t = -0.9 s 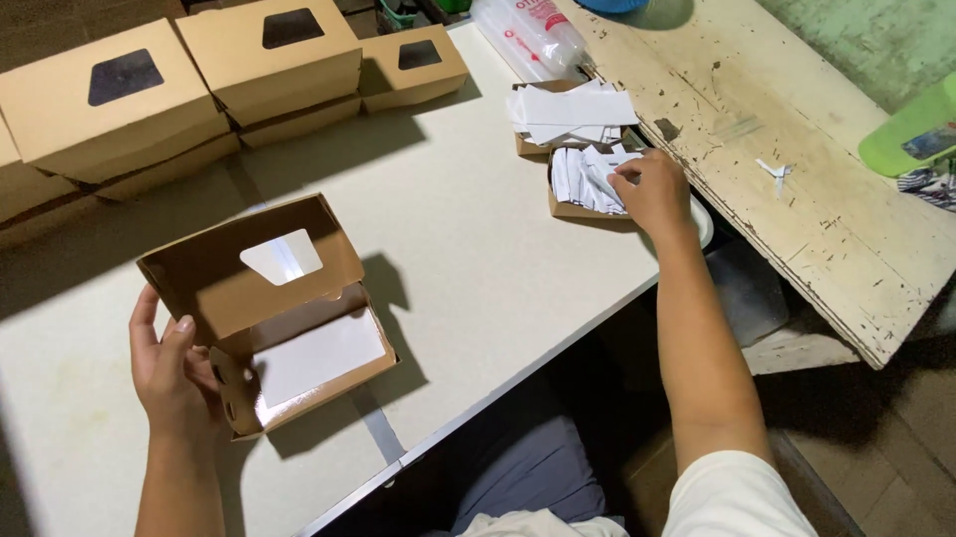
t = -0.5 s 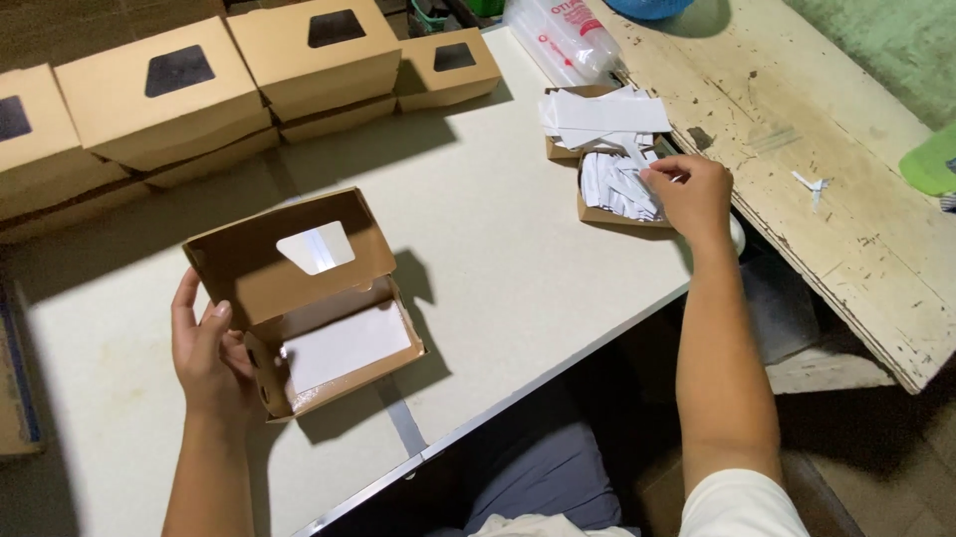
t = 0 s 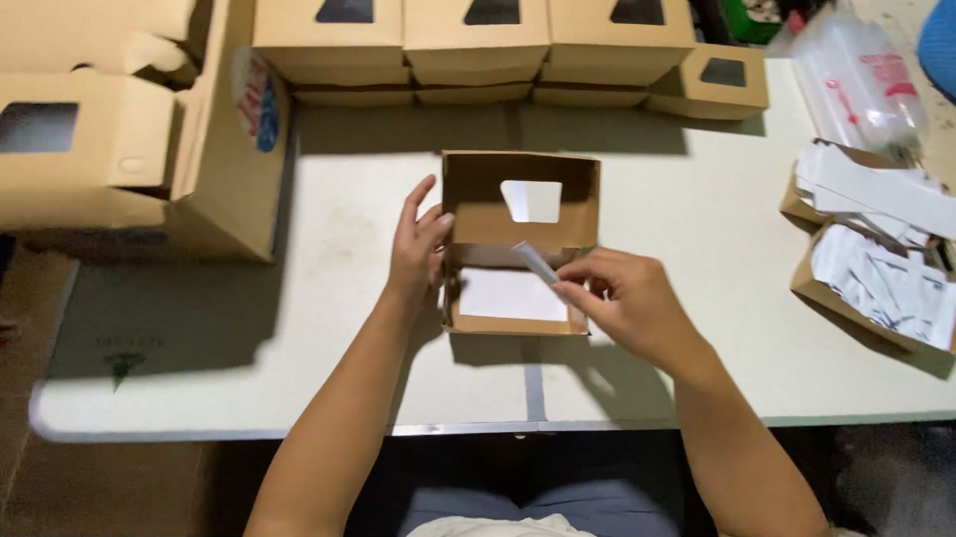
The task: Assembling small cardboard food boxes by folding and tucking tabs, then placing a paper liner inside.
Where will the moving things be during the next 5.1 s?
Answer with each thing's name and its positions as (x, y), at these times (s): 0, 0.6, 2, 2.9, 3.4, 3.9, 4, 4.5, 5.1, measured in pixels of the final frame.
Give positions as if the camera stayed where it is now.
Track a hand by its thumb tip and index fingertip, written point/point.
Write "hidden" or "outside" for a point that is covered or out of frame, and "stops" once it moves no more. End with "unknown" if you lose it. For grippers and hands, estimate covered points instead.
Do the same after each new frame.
brown cardboard food box with window: (518, 246) (516, 249) (523, 248) (534, 235) (498, 199) (525, 211) (533, 204) (579, 182) (580, 184)
small narrow white paper packet: (539, 267) (475, 305) hidden hidden hidden hidden hidden hidden hidden
left hand: (447, 218)/(430, 180) (445, 217)/(432, 181) (436, 275)/(478, 230) (485, 290)/(458, 182) (466, 237)/(439, 176) (511, 257)/(491, 198) (523, 241)/(512, 188) (562, 210)/(582, 160) (583, 217)/(588, 165)
right hand: (563, 286)/(554, 276) (580, 233)/(582, 223) (600, 246)/(592, 232) (560, 281)/(552, 230) (570, 243)/(605, 161) (569, 216)/(600, 199) (570, 217)/(596, 200) (595, 211)/(606, 196) (585, 213)/(597, 196)

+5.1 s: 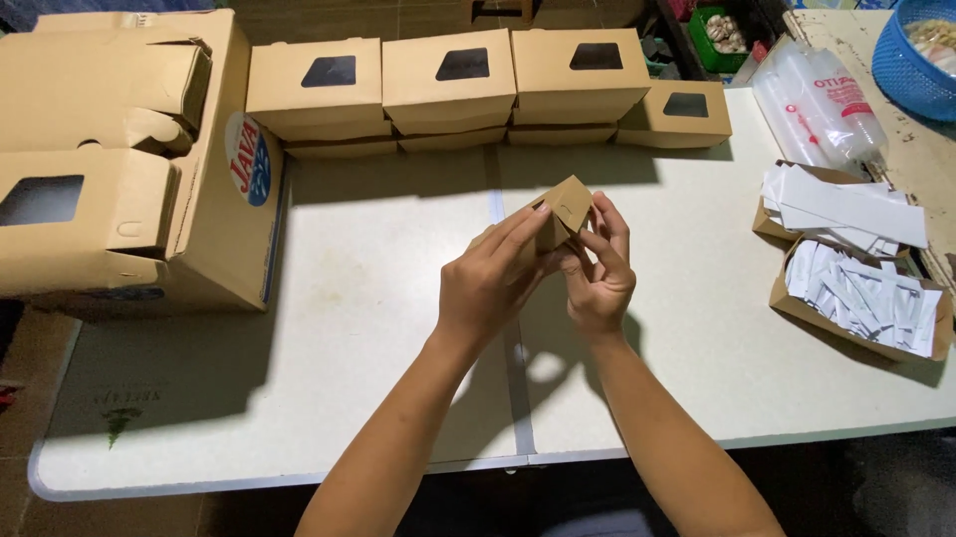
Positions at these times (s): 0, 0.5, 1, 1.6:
brown cardboard food box with window: (547, 224) (495, 243) (507, 235) (513, 223)
left hand: (551, 255)/(548, 208) (531, 269)/(550, 239) (446, 243)/(434, 222) (463, 259)/(445, 218)
right hand: (557, 249)/(566, 233) (543, 247)/(586, 214) (574, 235)/(577, 206) (568, 236)/(579, 216)

